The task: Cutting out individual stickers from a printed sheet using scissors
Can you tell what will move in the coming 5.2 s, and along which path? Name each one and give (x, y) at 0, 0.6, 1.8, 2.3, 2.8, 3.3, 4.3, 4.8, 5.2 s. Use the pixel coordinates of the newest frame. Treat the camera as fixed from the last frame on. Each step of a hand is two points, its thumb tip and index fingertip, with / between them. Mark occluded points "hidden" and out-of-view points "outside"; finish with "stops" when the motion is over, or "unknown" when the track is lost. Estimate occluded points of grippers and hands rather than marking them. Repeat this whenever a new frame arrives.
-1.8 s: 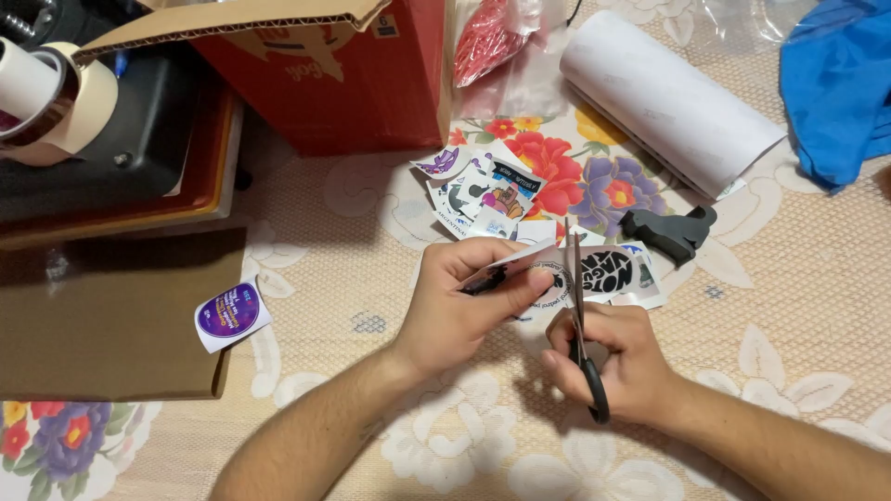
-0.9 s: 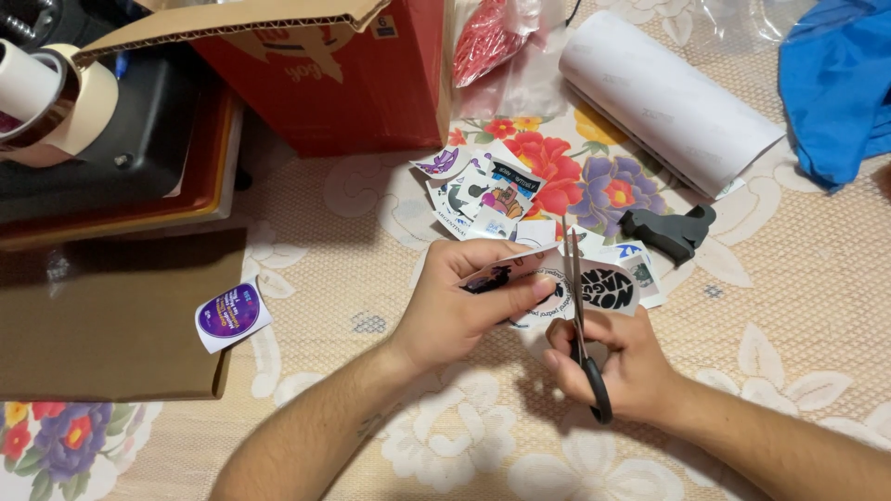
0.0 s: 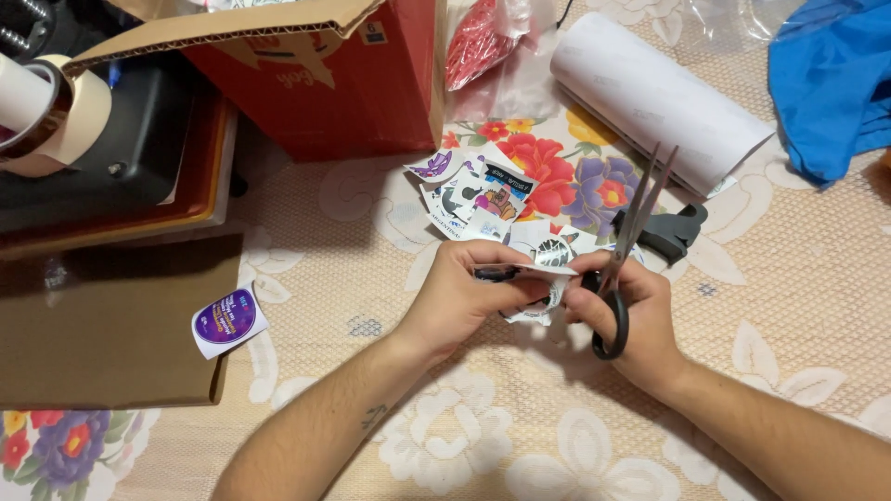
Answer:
black-handled scissors: (621, 256) (632, 249) (565, 348) (570, 344) (568, 341) (571, 341) (576, 337) (573, 336) (580, 330)
printed sticker sheet piece: (532, 285) (548, 267) (530, 260) (541, 268) (542, 268) (549, 283) (549, 289) (541, 295) (548, 296)
left hand: (550, 291)/(538, 273) (505, 244)/(522, 247) (539, 280)/(534, 288) (542, 288)/(532, 299) (543, 291)/(528, 305) (549, 300)/(534, 316) (558, 307)/(550, 321) (540, 277)/(534, 282) (543, 279)/(534, 281)
right hand: (564, 293)/(572, 274) (581, 271)/(586, 278) (524, 382)/(560, 371) (533, 377)/(559, 368) (533, 368)/(559, 369) (539, 366)/(560, 369) (546, 361)/(559, 365) (545, 368)/(555, 366) (553, 365)/(559, 359)

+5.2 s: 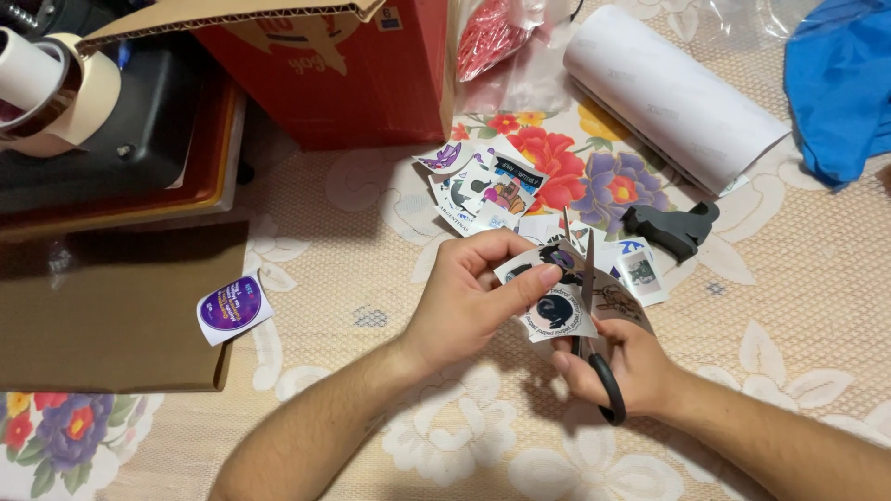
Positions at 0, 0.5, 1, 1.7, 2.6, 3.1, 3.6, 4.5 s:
black-handled scissors: (586, 326) (593, 315) (601, 303) (605, 294) (597, 288) (588, 276) (632, 247) (574, 342)
printed sticker sheet piece: (560, 289) (568, 293) (579, 299) (589, 305) (575, 292) (566, 283) (557, 241) (573, 270)
left hand: (556, 272)/(546, 274) (557, 276)/(547, 277) (562, 285)/(552, 288) (570, 296)/(566, 299) (556, 277)/(547, 280) (550, 264)/(547, 265) (534, 235)/(535, 246) (540, 269)/(531, 279)
right hand: (558, 360)/(564, 354) (563, 355)/(571, 347) (559, 345)/(558, 309) (560, 340)/(575, 334) (564, 342)/(603, 353) (549, 322)/(575, 337) (581, 277)/(585, 276) (543, 389)/(567, 376)

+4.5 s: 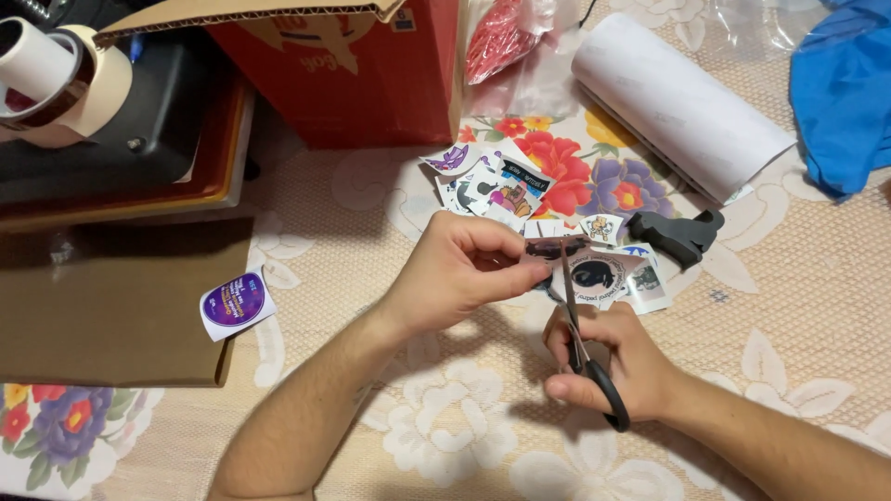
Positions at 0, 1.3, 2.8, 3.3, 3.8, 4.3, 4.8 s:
black-handled scissors: (576, 341) (580, 334) (589, 322) (576, 323) (577, 323) (580, 318) (589, 318)
left hand: (545, 268)/(535, 278) (558, 277)/(556, 283) (567, 287)/(545, 309) (551, 260)/(545, 261) (554, 265)/(550, 269) (554, 267)/(551, 268) (560, 273)/(555, 278)
right hand: (546, 387)/(568, 375) (547, 363)/(575, 368) (557, 347)/(574, 356) (552, 357)/(581, 365) (556, 354)/(576, 362) (554, 350)/(577, 368) (560, 356)/(567, 355)

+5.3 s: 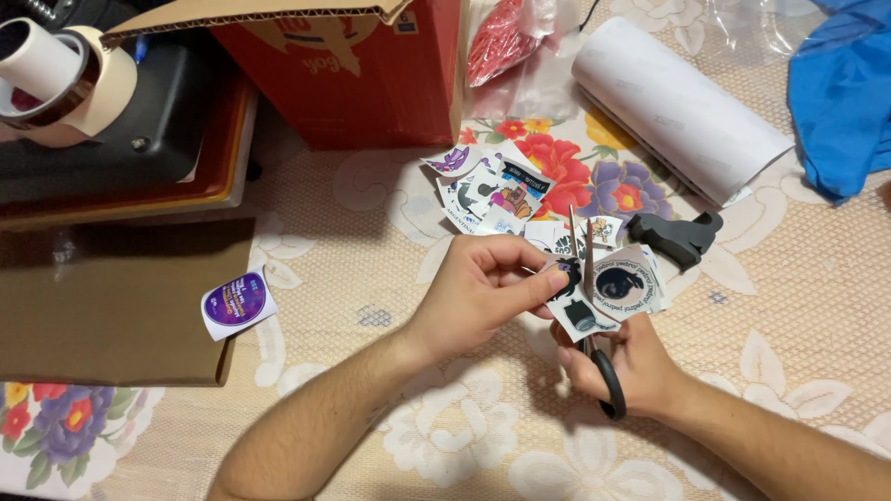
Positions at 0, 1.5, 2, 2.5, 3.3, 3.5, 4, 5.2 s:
black-handled scissors: (589, 315) (568, 353) (574, 332) (574, 328) (570, 308) (573, 299) (890, 259) (766, 299)
printed sticker sheet piece: (578, 294) (561, 257) (562, 270) (560, 269) (542, 247) (536, 242) (534, 250) hidden
left hand: (564, 279)/(559, 283) (548, 257)/(524, 274) (552, 272)/(533, 286) (550, 271)/(532, 283) (542, 249)/(528, 266) (538, 242)/(519, 260) (533, 252)/(528, 208) (574, 253)/(593, 239)
right hand: (559, 350)/(552, 332) (532, 370)/(556, 358) (534, 363)/(567, 365) (534, 357)/(568, 364) (528, 341)/(564, 356) (531, 331)/(558, 347) (751, 268)/(756, 241) (661, 317)/(681, 300)

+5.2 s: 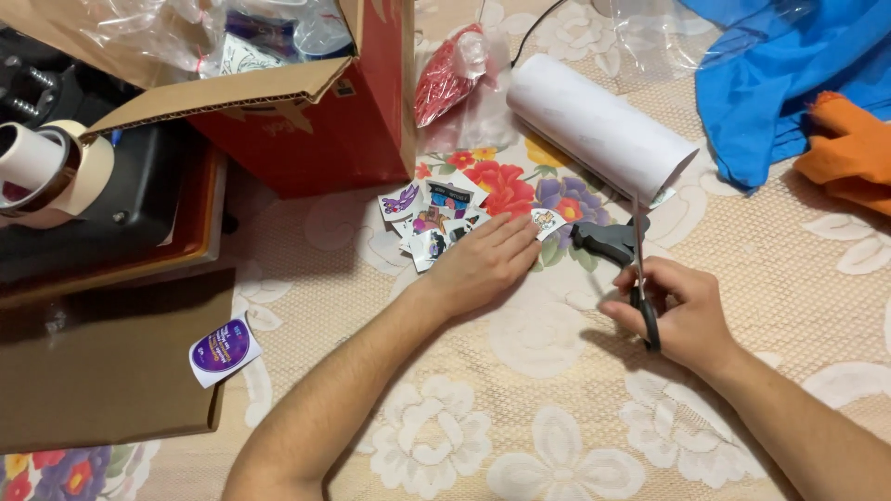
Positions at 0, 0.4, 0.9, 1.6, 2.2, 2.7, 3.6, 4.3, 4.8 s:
black-handled scissors: (640, 278) (638, 282) (623, 282) (596, 273) (586, 283) stops
pile of cut stickers: (443, 223) (446, 224) (457, 224) (445, 228) (443, 228) (452, 227) (452, 232) (460, 234) (462, 232)
clear plastic bag: (675, 36) (675, 36) (675, 36) (675, 36) (675, 36) (675, 36) (675, 36) (685, 7) hidden
small tan cartoon sticker: (546, 221) (546, 211) (473, 190) (482, 183) (489, 178) (439, 240) stops
left hand: (524, 260)/(540, 244) (542, 235)/(540, 226) (477, 231)/(454, 181) (470, 298)/(408, 190) (468, 290)/(412, 197) (468, 290)/(420, 197) (453, 268)/(409, 193) (457, 262)/(422, 201) (456, 260)/(421, 206)
right hand: (603, 308)/(618, 290) (601, 307)/(616, 291) (590, 306)/(604, 284) (604, 327)/(627, 291) (511, 190)/(511, 158) (502, 208)/(475, 193) (452, 214)/(469, 172) (590, 38)/(633, 50) unknown

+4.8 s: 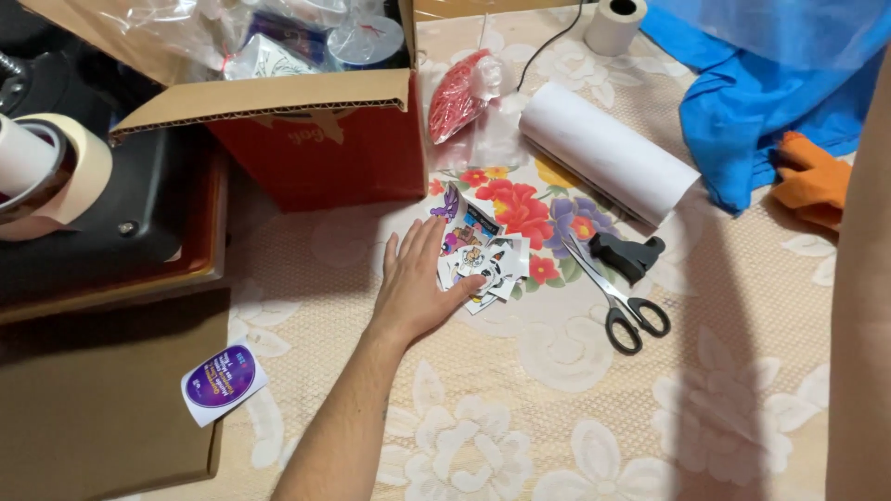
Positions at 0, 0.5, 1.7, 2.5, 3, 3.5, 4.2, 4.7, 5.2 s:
pile of cut stickers: (480, 250) (480, 250) (518, 242) (540, 225) (552, 234) stops
white roll of sticker sheets: (608, 153) (608, 153) (608, 153) (608, 153) (615, 117) (610, 243) (637, 225) (645, 240) (677, 318)
left hand: (491, 277)/(443, 222) (497, 303)/(451, 217) (539, 287)/(532, 235) (517, 317)/(516, 255) (521, 300)/(505, 231) (614, 282)/(549, 213) (523, 245)/(503, 232) (558, 276)/(558, 232) (649, 396)/(613, 262)

